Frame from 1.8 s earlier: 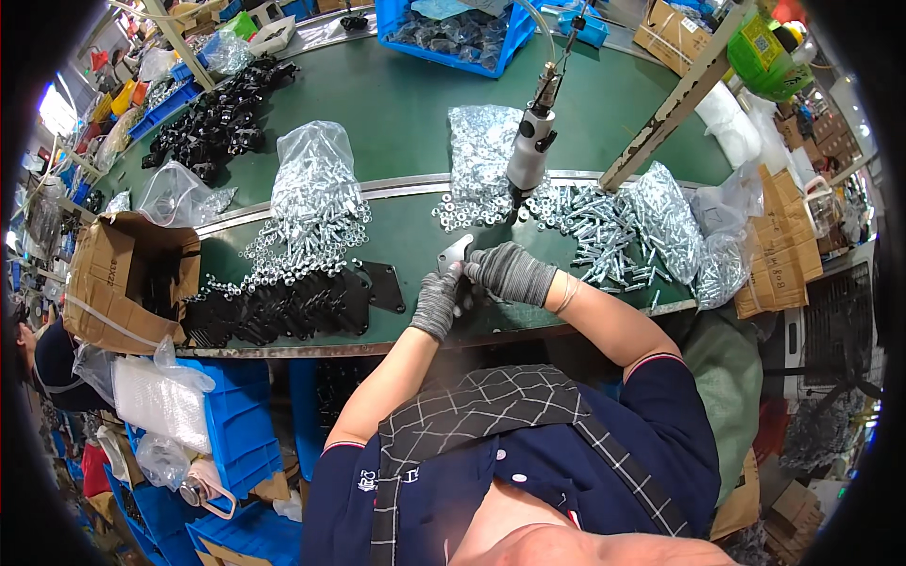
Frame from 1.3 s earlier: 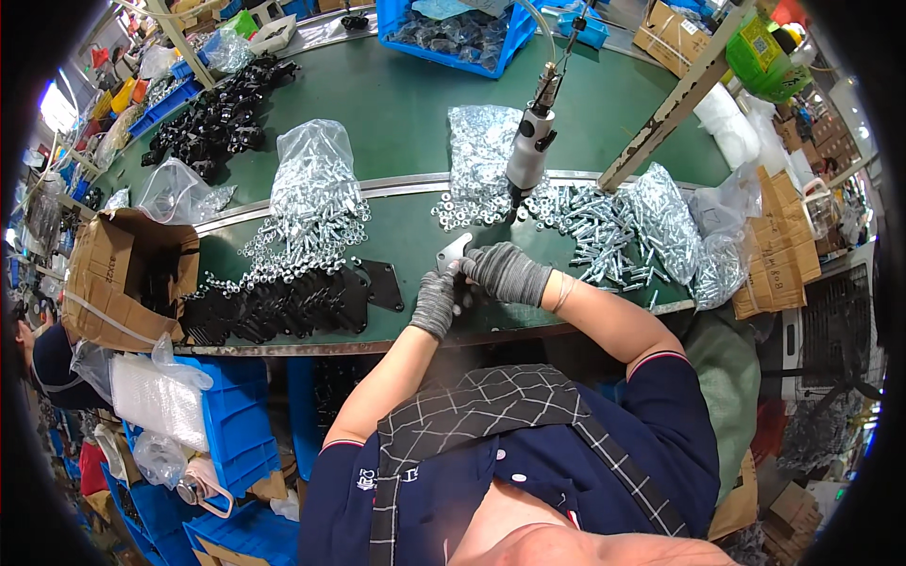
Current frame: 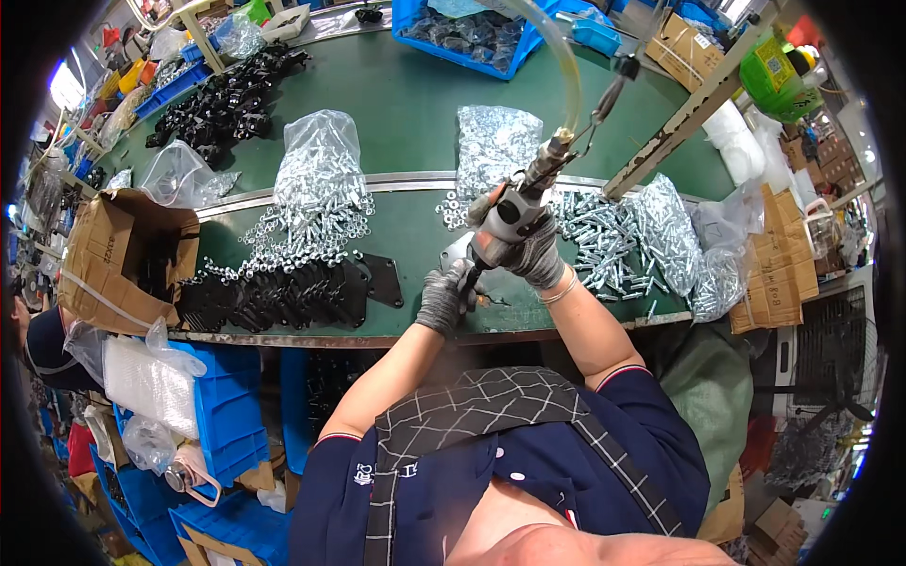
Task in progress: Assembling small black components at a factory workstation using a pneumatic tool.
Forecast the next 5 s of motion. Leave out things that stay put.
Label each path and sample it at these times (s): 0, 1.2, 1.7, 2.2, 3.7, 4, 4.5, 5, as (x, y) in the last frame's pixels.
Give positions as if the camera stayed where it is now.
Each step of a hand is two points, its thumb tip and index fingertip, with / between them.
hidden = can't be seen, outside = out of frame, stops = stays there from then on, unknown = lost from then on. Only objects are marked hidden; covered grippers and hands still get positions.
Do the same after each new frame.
silver pneumatic screwdriver: (508, 222) (555, 142) stops
black metal plate: (382, 279) (403, 266) (409, 260) (446, 263) (458, 257) (454, 251) stops
silver bolt: hidden hidden (531, 248) (461, 287) hidden hidden hidden hidden
left hand: (460, 260)/(471, 274) (420, 297)/(394, 271) (409, 279)/(398, 267) (434, 278)/(456, 279) (461, 261)/(466, 276) (458, 258)/(463, 273) (454, 254)/(462, 272) (452, 253)/(460, 266)
right hand: (481, 239)/(491, 197) (591, 232)/(596, 220) (536, 258)/(529, 252) (476, 294)/(474, 286) (481, 287)/(472, 272) (478, 280)/(470, 265) (473, 282)/(471, 273) (470, 275)/(470, 269)

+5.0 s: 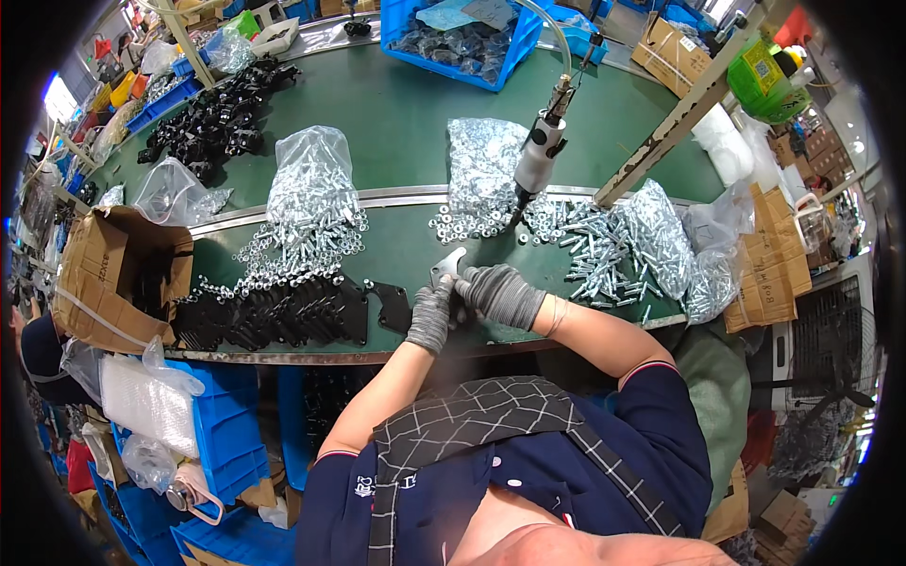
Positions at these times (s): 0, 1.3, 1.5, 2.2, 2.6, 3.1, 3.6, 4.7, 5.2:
silver pneumatic screwdriver: (539, 154) (540, 160) (518, 215) (505, 245) (565, 199) (549, 160) stops
black metal plate: (447, 269) (453, 283) (453, 279) (456, 276) (401, 359) hidden hidden hidden hidden
black metal plate: (392, 306) (392, 306) (392, 306) (392, 306) (392, 306) (403, 295) (414, 284) (466, 282) (467, 277)
silver bolt: hidden hidden hidden hidden hidden hidden (591, 270) (499, 305) (499, 292)
small silver nut: (460, 280) (470, 298) (471, 294) hidden hidden hidden hidden hidden hidden
left hand: (451, 273)/(460, 285) (453, 285)/(467, 300) (456, 282)/(468, 295) (456, 280)/(469, 290) (386, 366)/(389, 361) (433, 320)/(400, 295) (424, 299)/(412, 292) (466, 293)/(493, 298) (478, 289)/(498, 300)
right hand: (470, 295)/(469, 289) (520, 181)/(528, 145) (494, 233)/(509, 187) (477, 264)/(491, 231) (544, 216)/(563, 183) (581, 261)/(583, 244) (598, 277)/(601, 266) (513, 303)/(505, 304) (515, 290)/(507, 295)

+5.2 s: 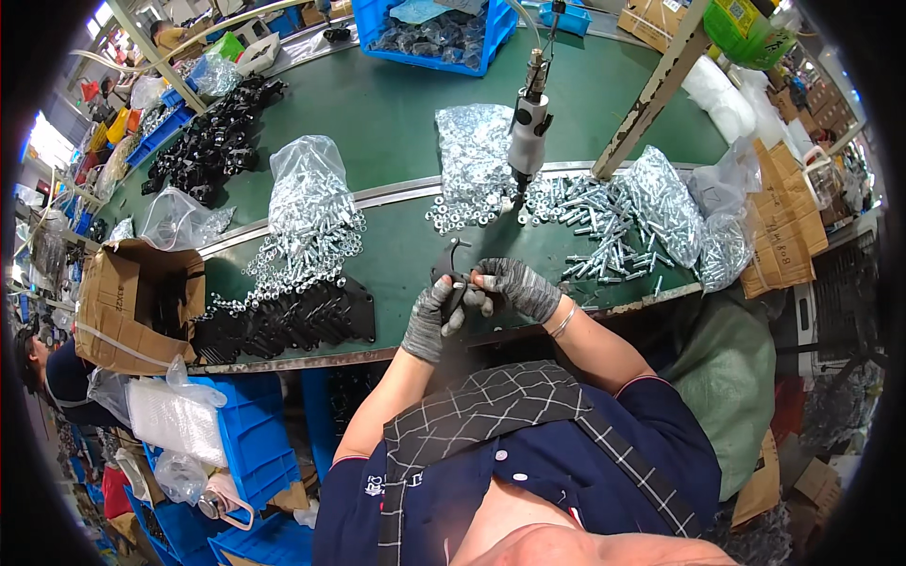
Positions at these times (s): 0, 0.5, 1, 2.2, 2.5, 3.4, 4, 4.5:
silver pneumatic screwdriver: (528, 134) (528, 134) (528, 134) (528, 134) (528, 134) (528, 134) (468, 222) (470, 236)
black metal plate: (446, 267) (440, 267) (435, 270) (425, 270) stops
left hand: (444, 279)/(467, 288) (447, 275)/(458, 287) (440, 277)/(446, 291) (425, 273)/(435, 290) (425, 278)/(435, 295) stops
right hand: (480, 276)/(476, 282) (497, 240)/(498, 234) (458, 289)/(450, 279) (435, 290)/(438, 281) (439, 299)/(444, 287) (500, 162)/(522, 137) (413, 253)/(421, 207) (417, 275)/(429, 229)

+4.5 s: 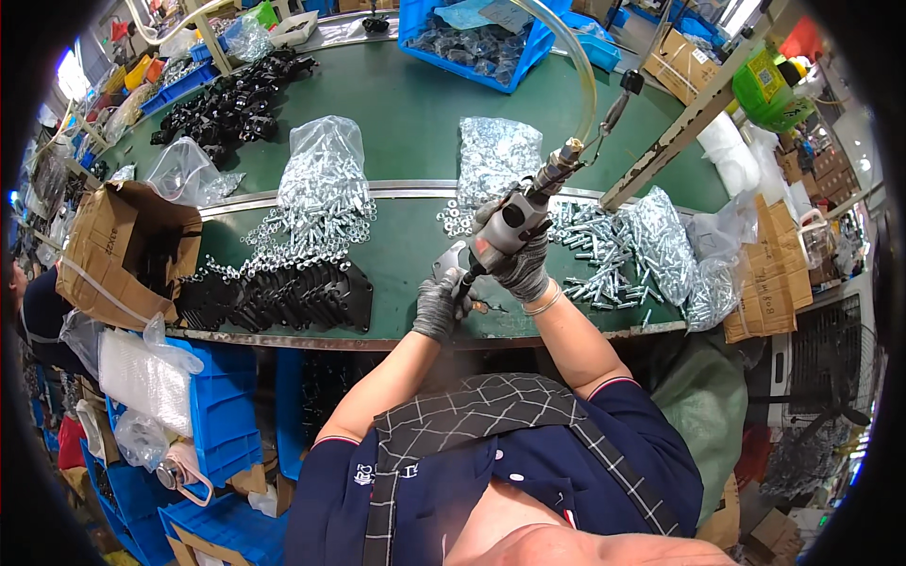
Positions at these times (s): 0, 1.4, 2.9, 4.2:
silver pneumatic screwdriver: (508, 229) (561, 148) stops
black metal plate: hidden (377, 263) (446, 263) (449, 260)
left hand: (455, 267)/(465, 280) (392, 300)/(370, 262) (436, 272)/(454, 289) (453, 266)/(463, 280)
right hand: (476, 248)/(496, 208) (549, 240)/(552, 212) (475, 285)/(473, 284) (466, 278)/(467, 271)

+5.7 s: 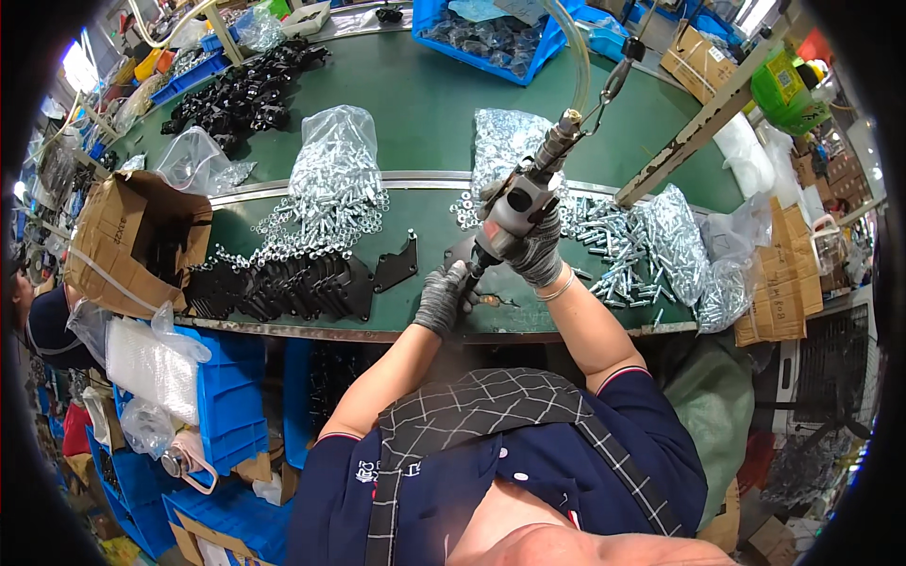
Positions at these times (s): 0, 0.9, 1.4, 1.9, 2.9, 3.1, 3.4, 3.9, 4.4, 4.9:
silver pneumatic screwdriver: (512, 215) (556, 180) (553, 156) (571, 136) stops
black metal plate: (459, 256) (417, 310) hidden hidden hidden hidden hidden hidden hidden hidden
black metal plate: (395, 266) (395, 266) (408, 253) (405, 244) (450, 259) (451, 252) (457, 255) (454, 253) stops
silver bolt: hidden hidden hidden (553, 251) (471, 280) (471, 267) hidden hidden hidden hidden
small silver nut: hidden hidden hidden hidden hidden hidden (504, 232) (468, 267) stops
left hand: (462, 262)/(471, 275) (407, 318)/(411, 326) (414, 272)/(398, 240) (408, 256)/(399, 243) (452, 268)/(468, 278) (463, 257)/(472, 270) (469, 261)/(473, 274) (463, 258)/(465, 272) (460, 253)/(460, 265) (452, 259)/(462, 274)
right hand: (488, 226)/(501, 190) (530, 198)/(548, 163) (552, 188)/(567, 161) (562, 266)/(561, 256) (487, 278)/(486, 280) (506, 229)/(512, 223) (505, 233)/(510, 227) (477, 275)/(479, 267) (470, 274)/(473, 265) (569, 138)/(599, 129)

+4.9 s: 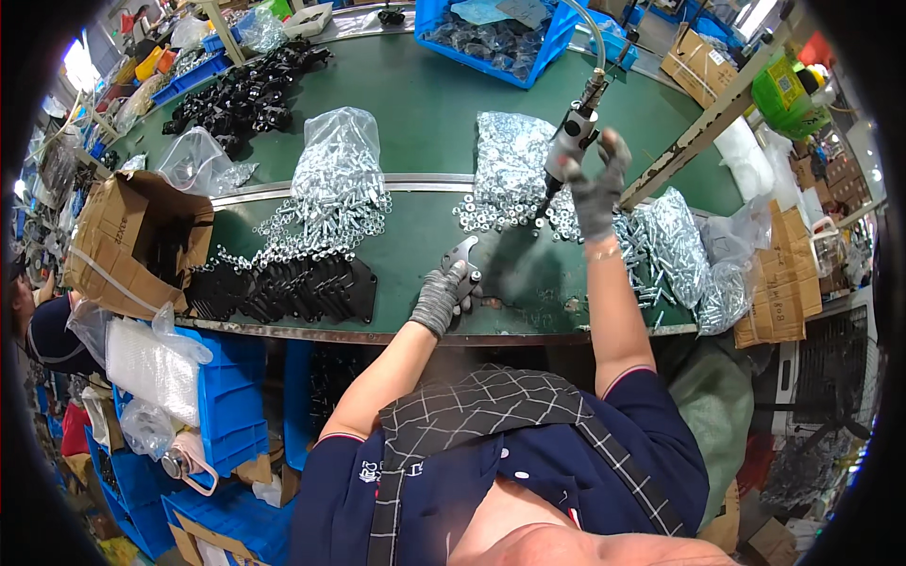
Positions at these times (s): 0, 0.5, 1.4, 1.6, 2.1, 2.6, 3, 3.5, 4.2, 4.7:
silver pneumatic screwdriver: (571, 144) (530, 210) (500, 241) (543, 203) (585, 146) stops
black metal plate: (459, 259) (464, 259) (432, 280) (373, 354) hidden hidden hidden hidden hidden hidden
black metal plate: hidden hidden hidden hidden (378, 266) (399, 273) (444, 260) stops
silver bolt: hidden hidden hidden hidden hidden (589, 237) (471, 279) (465, 281) (466, 280) hidden
small silver nut: (476, 276) (480, 276) (448, 297) hidden hidden hidden hidden hidden hidden hidden
left hand: (463, 262)/(472, 277) (469, 263)/(477, 276) (439, 279)/(444, 292) (365, 357)/(360, 352) (390, 300)/(365, 264) (390, 286)/(382, 272) (446, 272)/(457, 277) (439, 274)/(460, 275) (455, 271)/(464, 279) (459, 267)/(467, 277)
right hand: (578, 148)/(606, 140) (519, 211)/(528, 179) (481, 239)/(488, 212) (525, 206)/(540, 174) (578, 228)/(576, 207) (591, 247)/(590, 238) (487, 277)/(481, 275) (480, 280)/(475, 290) (473, 238)/(476, 229) (472, 283)/(469, 273)

